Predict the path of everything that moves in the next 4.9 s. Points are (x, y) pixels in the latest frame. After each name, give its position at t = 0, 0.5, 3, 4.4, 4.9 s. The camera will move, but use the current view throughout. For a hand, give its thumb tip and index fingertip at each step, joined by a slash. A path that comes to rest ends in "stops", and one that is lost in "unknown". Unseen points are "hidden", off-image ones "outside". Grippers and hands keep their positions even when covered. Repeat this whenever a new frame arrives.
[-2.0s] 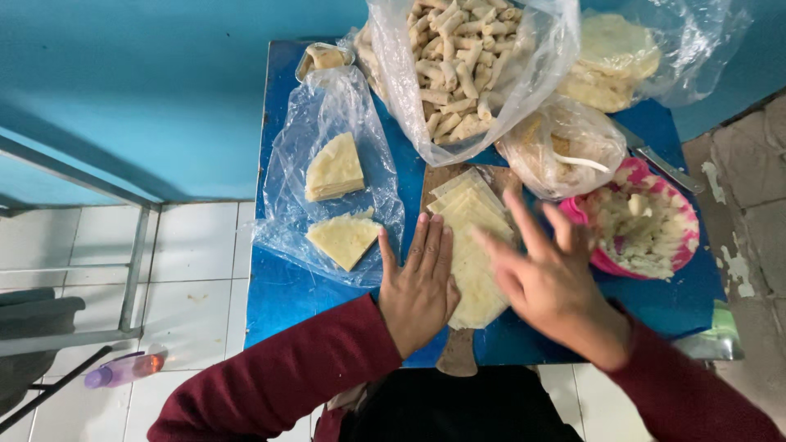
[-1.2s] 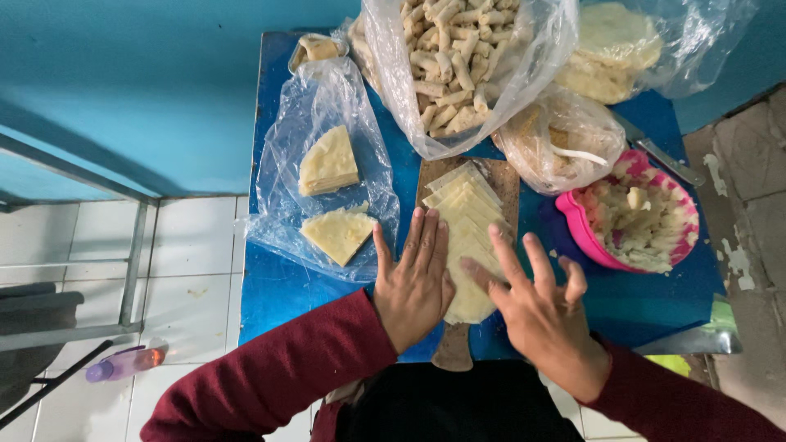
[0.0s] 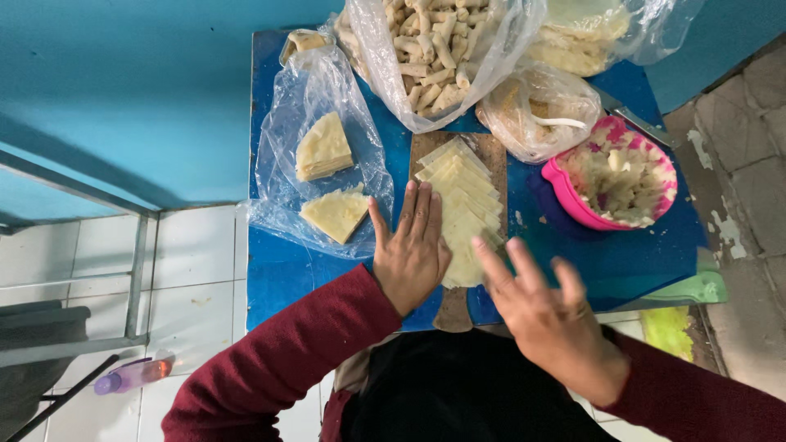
right hand: (505, 292)/(492, 272) (515, 292)/(472, 285) (535, 272)/(531, 241) (516, 281)/(494, 253) (523, 280)/(504, 253)

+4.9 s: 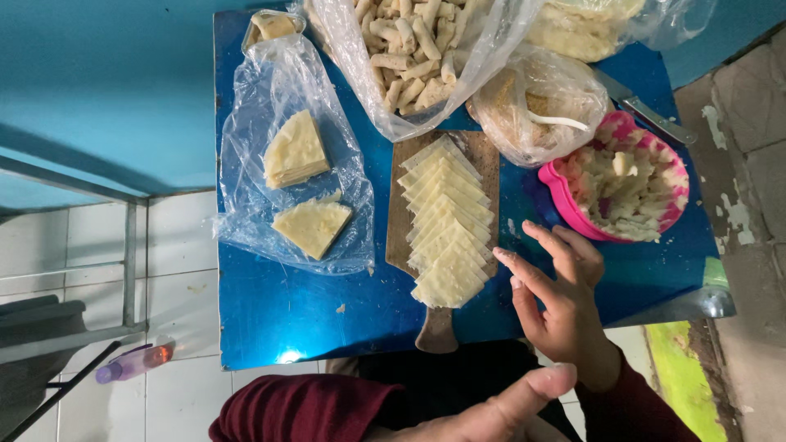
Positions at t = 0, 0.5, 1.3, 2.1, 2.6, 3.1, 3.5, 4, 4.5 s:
white plastic spoon: (550, 120) (550, 120) (550, 120) (550, 120) (550, 120) (550, 98) (546, 87) (557, 89) (573, 90)
right hand: (519, 278)/(499, 252) (519, 277)/(499, 251) (506, 263)/(492, 232) (521, 206)/(500, 204) (549, 175)/(546, 168) (559, 101)/(559, 84) (551, 83)/(554, 79) (578, 68)/(568, 72) (618, 67)/(606, 73)

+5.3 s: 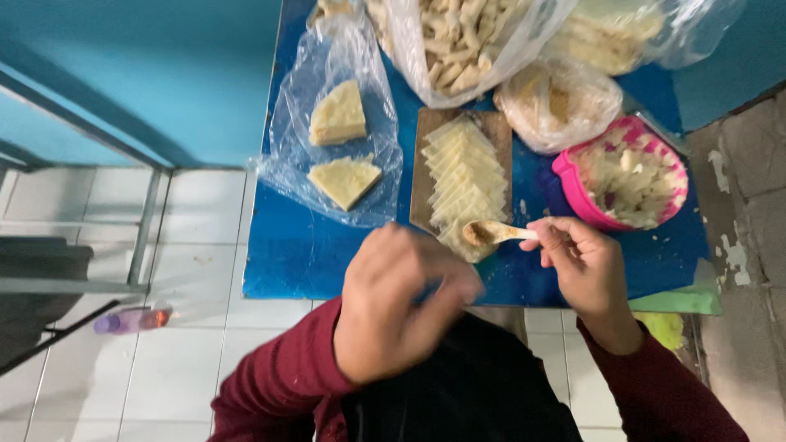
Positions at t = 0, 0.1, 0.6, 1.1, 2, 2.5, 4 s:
left hand: (479, 296)/(466, 283) (491, 384)/(486, 362) (548, 403)/(552, 399) (487, 414)/(576, 408) (440, 255)/(425, 250) (442, 251)/(425, 256) (455, 258)/(450, 223)
right hand: (540, 227)/(530, 226) (540, 230)/(530, 228) (540, 235)/(532, 234) (542, 241)/(531, 241) (532, 251)/(525, 242) (531, 251)/(525, 243) (540, 238)/(532, 230)

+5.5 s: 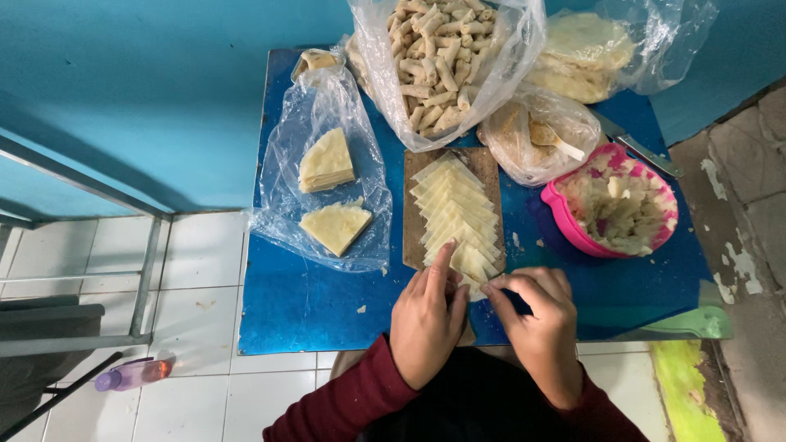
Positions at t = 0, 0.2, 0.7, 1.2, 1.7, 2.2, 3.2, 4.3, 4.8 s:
thin pale pastry wrapper: (472, 284) (470, 283) (469, 291) (465, 274) (463, 270) (462, 263) (456, 238) (496, 333) (489, 317)
left hand: (463, 290)/(448, 241) (462, 291)/(457, 251) (463, 300)/(463, 284) (455, 280)/(450, 273) (449, 279)/(454, 267) (449, 275)/(456, 261) (447, 261)/(448, 229) (505, 360)/(500, 319) (485, 332)/(489, 310)
right hand: (488, 288)/(497, 281) (488, 288)/(486, 281) (482, 305)/(480, 285) (475, 275)/(485, 271) (471, 272)/(472, 267) (470, 271)/(471, 262) (479, 249)/(462, 233) unknown

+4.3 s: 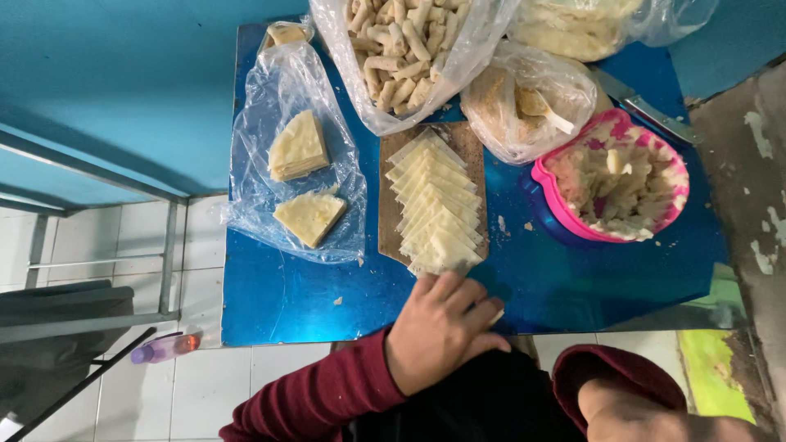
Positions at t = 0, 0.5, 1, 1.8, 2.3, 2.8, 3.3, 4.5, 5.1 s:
white plastic spoon: (545, 112) (545, 112) (545, 112) (561, 93) (574, 116) (486, 234) (470, 247) (533, 112) (533, 112)
thin pale pastry wrapper: (494, 316) (483, 302) hidden hidden hidden hidden hidden hidden hidden
left hand: (503, 344)/(498, 302) (478, 318)/(482, 295) (438, 164)/(422, 107) (421, 250)/(414, 247) (439, 255)/(423, 249) (434, 249)/(421, 246) (434, 250)/(427, 233) (439, 255)/(442, 229) (448, 259)/(453, 240)

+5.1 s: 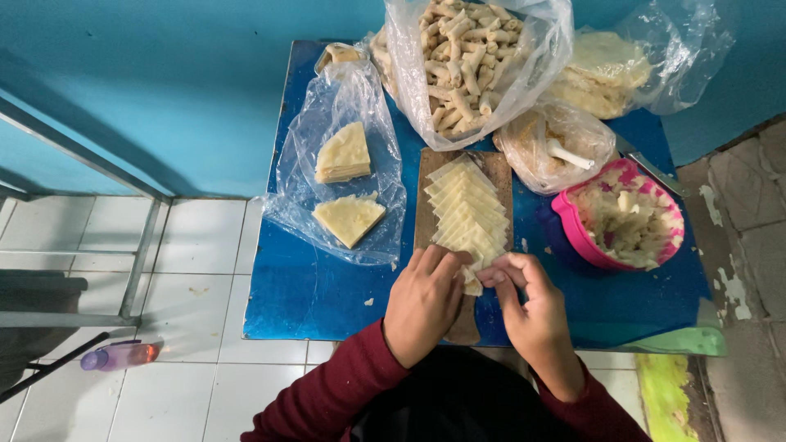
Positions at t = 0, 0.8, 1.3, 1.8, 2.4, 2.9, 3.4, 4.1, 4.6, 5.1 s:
white plastic spoon: (564, 153) (564, 153) (564, 153) (564, 153) (564, 153) (564, 153) (564, 153) (570, 160) (573, 164) (575, 135)
thin pale pastry wrapper: (473, 277) (472, 281) (472, 274) (468, 265) (468, 261) (470, 272) (471, 259) hidden hidden hidden
right hand: (495, 274)/(498, 262) (477, 298)/(490, 258) (480, 276)/(480, 269) (482, 270)/(471, 261) (480, 265)/(476, 257) (483, 276)/(479, 266) (482, 280)/(481, 259) (550, 112)/(580, 56) (575, 178)/(583, 163) (583, 132)/(583, 132)

